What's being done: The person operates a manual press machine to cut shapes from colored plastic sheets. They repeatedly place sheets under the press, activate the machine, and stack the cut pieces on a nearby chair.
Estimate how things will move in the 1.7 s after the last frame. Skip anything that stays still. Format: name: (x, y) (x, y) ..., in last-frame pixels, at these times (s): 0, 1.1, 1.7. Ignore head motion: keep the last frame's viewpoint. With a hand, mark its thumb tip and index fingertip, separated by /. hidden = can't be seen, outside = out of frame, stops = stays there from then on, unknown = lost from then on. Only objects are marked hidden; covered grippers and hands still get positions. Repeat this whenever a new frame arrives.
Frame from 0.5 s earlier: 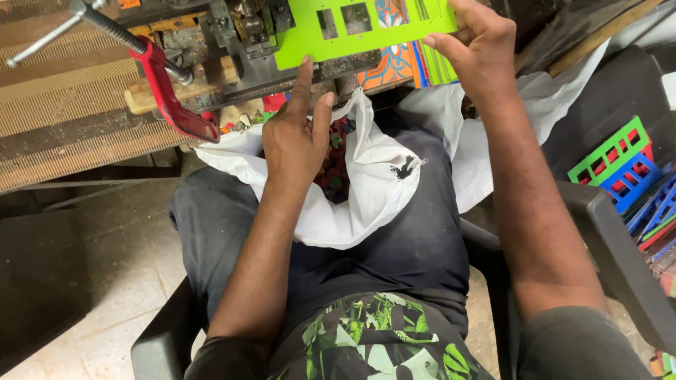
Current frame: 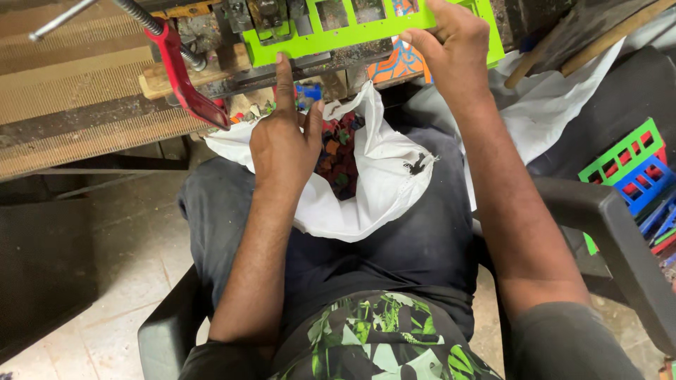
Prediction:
right hand: (408, 36)/(418, 6) (410, 37)/(436, 20) (413, 42)/(407, 18)

